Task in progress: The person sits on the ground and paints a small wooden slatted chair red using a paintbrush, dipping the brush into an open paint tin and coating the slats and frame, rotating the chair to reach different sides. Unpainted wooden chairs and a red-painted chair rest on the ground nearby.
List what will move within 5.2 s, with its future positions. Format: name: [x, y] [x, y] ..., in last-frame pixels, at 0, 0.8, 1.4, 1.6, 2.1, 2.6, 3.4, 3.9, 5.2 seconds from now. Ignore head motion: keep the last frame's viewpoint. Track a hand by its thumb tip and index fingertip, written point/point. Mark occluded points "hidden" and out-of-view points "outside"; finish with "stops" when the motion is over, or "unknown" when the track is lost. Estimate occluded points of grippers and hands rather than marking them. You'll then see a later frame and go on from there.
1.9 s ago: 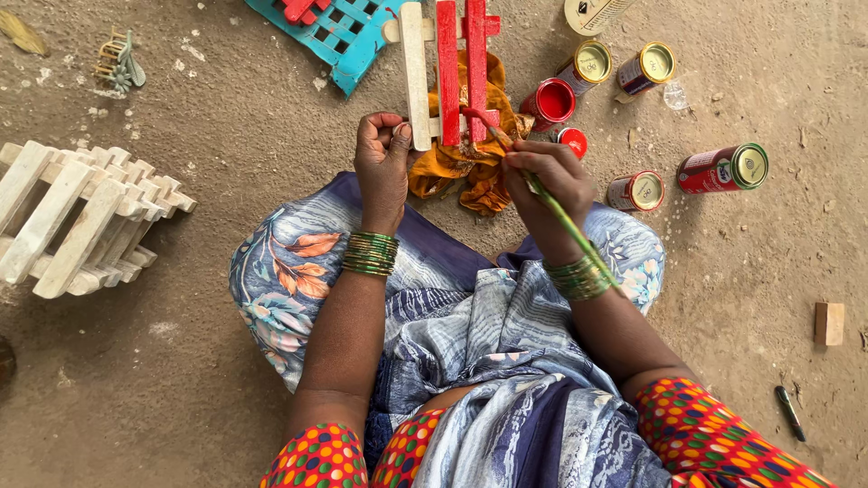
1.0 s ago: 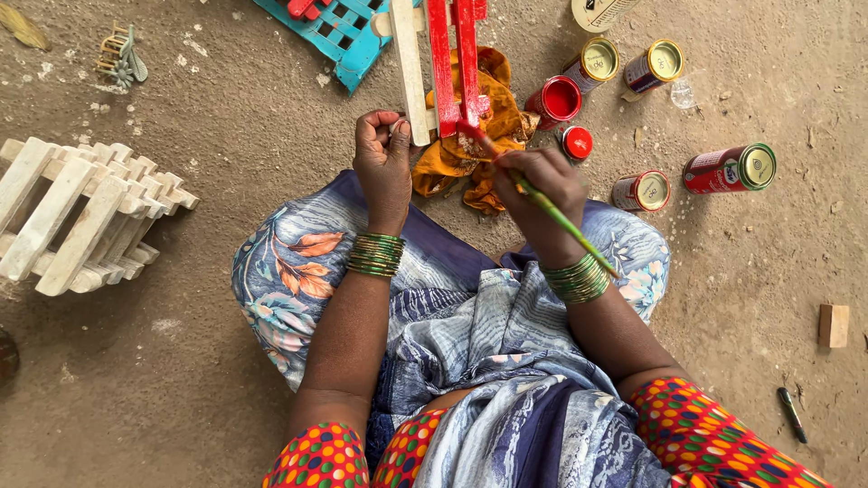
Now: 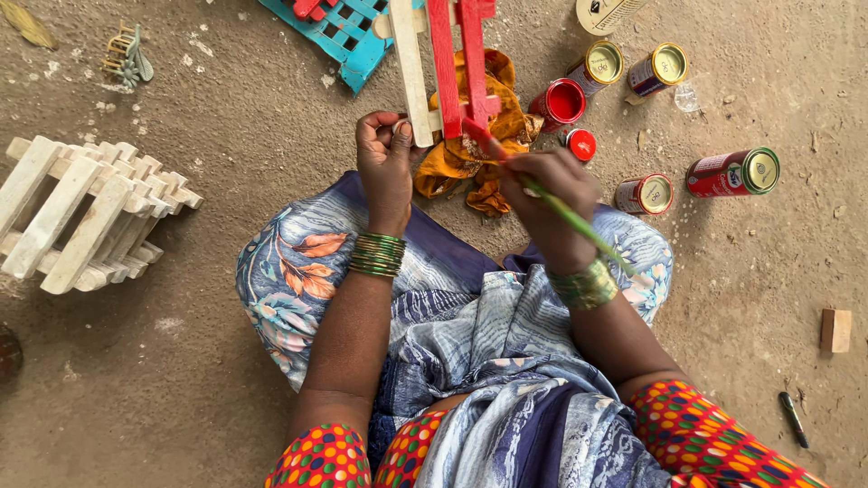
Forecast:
small wooden slatted chair piece, partly painted red: [443, 64] [461, 74] [474, 71] [477, 75] [478, 76] [472, 73] [480, 89] [481, 83] [467, 82]
green-handled paintbrush: [553, 202] [618, 197] [591, 150] [580, 138] [557, 126] [574, 119] [582, 143] [558, 170] [548, 145]
left hand: [406, 125]/[396, 119] [416, 134]/[420, 122] [425, 130]/[428, 121] stops
right hand: [502, 170]/[512, 166] [560, 143]/[581, 138] [540, 95]/[558, 95] [536, 85]/[547, 84] [513, 86]/[522, 81] [524, 69]/[536, 71] [545, 100]/[554, 98] [531, 124]/[537, 128] [513, 87]/[524, 89]

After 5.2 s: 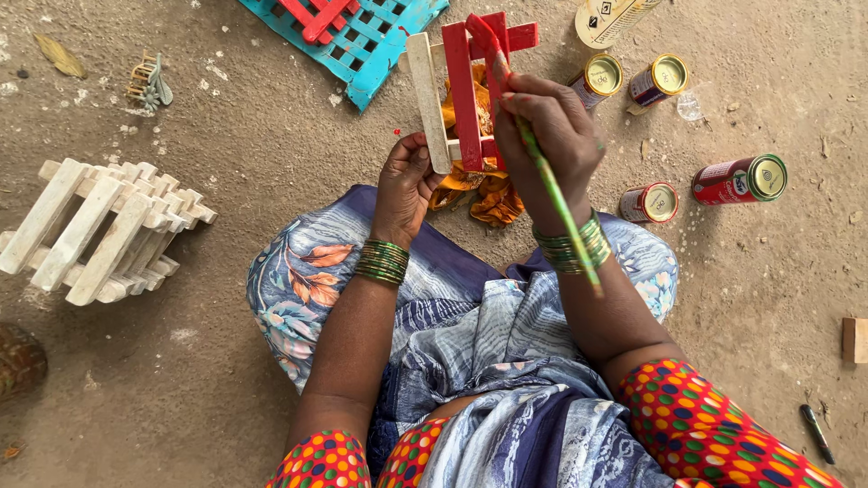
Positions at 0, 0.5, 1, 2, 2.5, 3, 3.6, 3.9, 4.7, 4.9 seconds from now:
small wooden slatted chair piece, partly painted red: [462, 98] [461, 92] [459, 91] [435, 88] [428, 87] [431, 87] [423, 86] [440, 87] [448, 94] [454, 97]
green-handled paintbrush: [536, 156] [521, 143] [545, 152] [574, 207] [574, 227] [515, 236] [550, 254] [547, 221] [595, 123] [611, 118]
left hand: [424, 150]/[427, 138] [423, 148]/[425, 137] [421, 148]/[423, 135] [407, 146]/[409, 134] [401, 147]/[401, 133] [402, 147]/[404, 134] [399, 145]/[398, 133] [408, 147]/[411, 137] [417, 150]/[418, 139] [426, 152]/[425, 141]
right hand: [500, 102]/[510, 103] [485, 94]/[494, 91] [494, 104]/[505, 111] [511, 159]/[526, 157] [503, 189]/[516, 188] [481, 188]/[490, 185] [500, 206]/[511, 203] [504, 193]/[516, 195] [579, 113]/[580, 111] [587, 107]/[593, 108]

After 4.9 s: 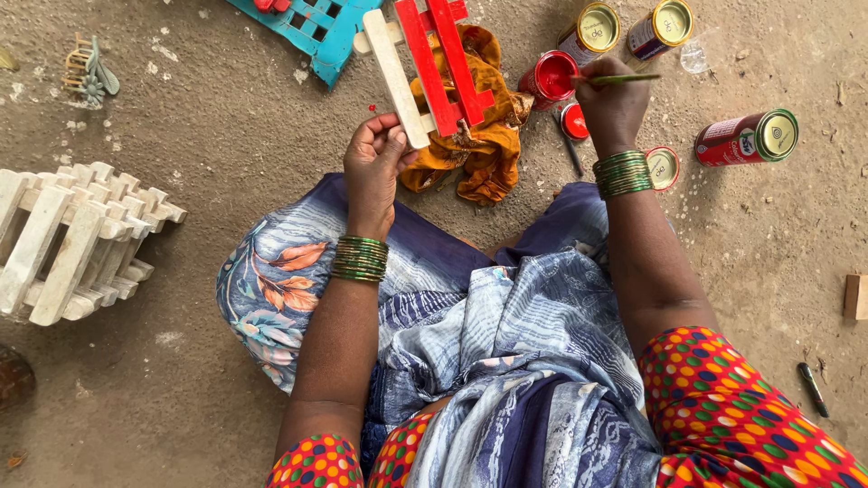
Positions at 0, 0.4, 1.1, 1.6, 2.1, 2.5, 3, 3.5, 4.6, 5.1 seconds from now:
small wooden slatted chair piece, partly painted red: [426, 68] [451, 75] [463, 82] [472, 92] [471, 86] [465, 86] [473, 91] [462, 87] [449, 81] [455, 83]
green-handled paintbrush: [604, 80] [692, 94] [534, 145] [566, 88] [566, 157] [537, 163] [574, 83] [587, 164] [658, 81] [617, 146]
left hand: [399, 132]/[398, 119] [416, 139]/[417, 120] [422, 143]/[425, 125] [429, 150]/[433, 132] [426, 145]/[425, 129] [424, 144]/[408, 129] [430, 146]/[412, 133] [419, 144]/[401, 129] [409, 139]/[388, 122] [416, 140]/[389, 112]
right hand: [576, 69]/[582, 69] [661, 73]/[668, 69] [478, 116]/[483, 117] [500, 47]/[509, 49] [496, 124]/[502, 127] [479, 134]/[483, 140] [502, 51]/[508, 54] [518, 146]/[522, 143] [613, 70]/[618, 62] [557, 138]/[572, 131]

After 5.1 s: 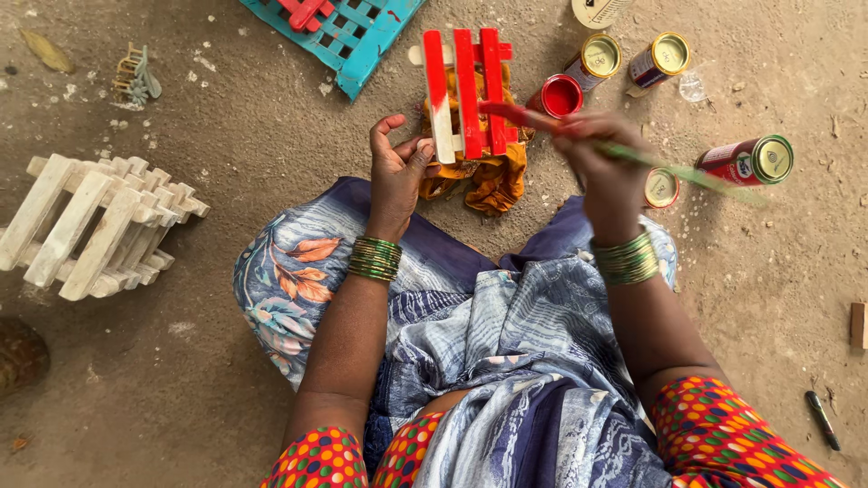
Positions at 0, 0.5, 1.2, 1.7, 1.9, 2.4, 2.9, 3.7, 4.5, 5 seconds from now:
small wooden slatted chair piece, partly painted red: [467, 94] [469, 90] [471, 91] [484, 100] [475, 90] [466, 107] [473, 108] [469, 110] stops
green-handled paintbrush: [617, 150] [555, 222] [559, 229] [556, 126] [546, 219] [604, 142] [580, 138] [572, 151] [565, 172] [563, 205]
right hand: [561, 143]/[575, 135] [498, 201]/[502, 200] [503, 211]/[503, 207] [509, 94]/[514, 94] [491, 190]/[495, 194] [554, 112]/[566, 106] [537, 112]/[543, 109] [528, 122]/[532, 123] [524, 144]/[529, 145] [504, 188]/[509, 189]

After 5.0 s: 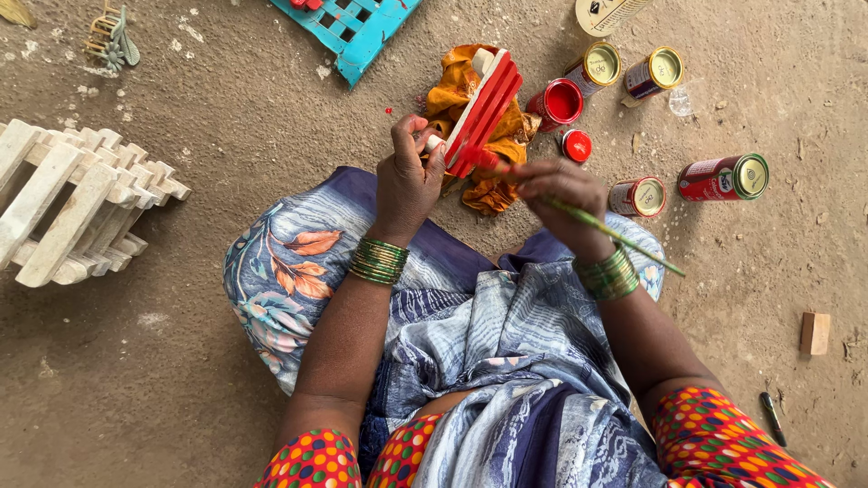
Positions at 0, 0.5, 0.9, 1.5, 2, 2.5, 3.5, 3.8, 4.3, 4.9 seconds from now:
small wooden slatted chair piece, partly painted red: [483, 113] [480, 111] [478, 107] [476, 99] [472, 102] [479, 103] [479, 99] [467, 84] [463, 78] [459, 72]
green-handled paintbrush: [572, 211] [553, 219] [654, 154] [628, 117] [669, 167] [579, 204] [594, 198] [555, 209] [536, 235] [534, 236]
left hand: [443, 145]/[421, 120] [443, 143]/[419, 119] [435, 140]/[411, 115] [426, 140]/[406, 112] [427, 136]/[405, 112] [434, 135]/[412, 113] [428, 133]/[406, 114] [423, 130]/[399, 118] [419, 128]/[395, 118] [416, 127]/[391, 117]
right hand: [513, 190]/[519, 192] [505, 188]/[510, 193] [601, 129]/[613, 124] [594, 98]/[602, 94] [613, 141]/[624, 137] [517, 182]/[525, 178] [532, 171]/[543, 165] [512, 174]/[521, 172] [489, 190]/[493, 184] [485, 186]/[491, 182]

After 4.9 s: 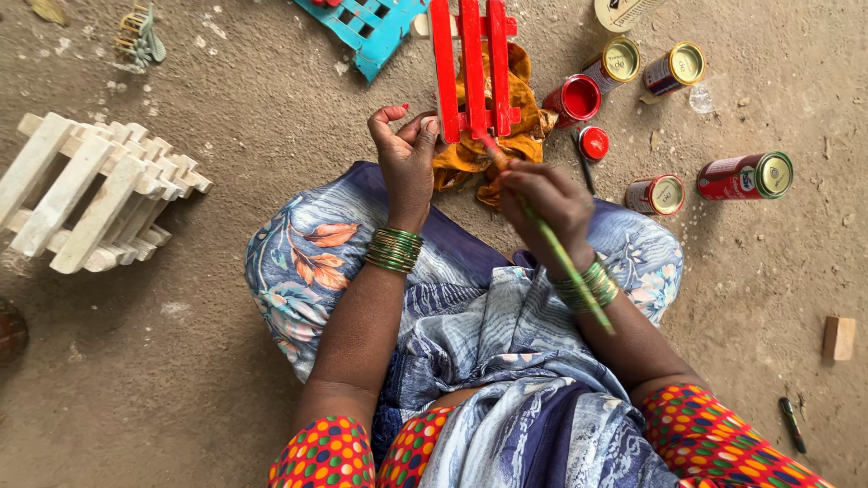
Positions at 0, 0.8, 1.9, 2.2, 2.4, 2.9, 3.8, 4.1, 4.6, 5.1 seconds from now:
small wooden slatted chair piece, partly painted red: [473, 68] [478, 69] [481, 64] [482, 62] [491, 63] [489, 63] [461, 52] [463, 53] [473, 53] [479, 66]
green-handled paintbrush: [547, 230] [567, 198] [676, 215] [580, 229] [560, 221] [585, 211] [547, 239] [528, 236] [549, 232] [681, 157]
right hand: [498, 180]/[504, 176] [514, 172]/[521, 168] [600, 182]/[628, 178] [520, 189]/[529, 185] [507, 188]/[508, 181] [512, 183]/[521, 180] [494, 187]/[512, 186] [479, 189]/[494, 185] [491, 177]/[506, 175] [618, 99]/[640, 103]

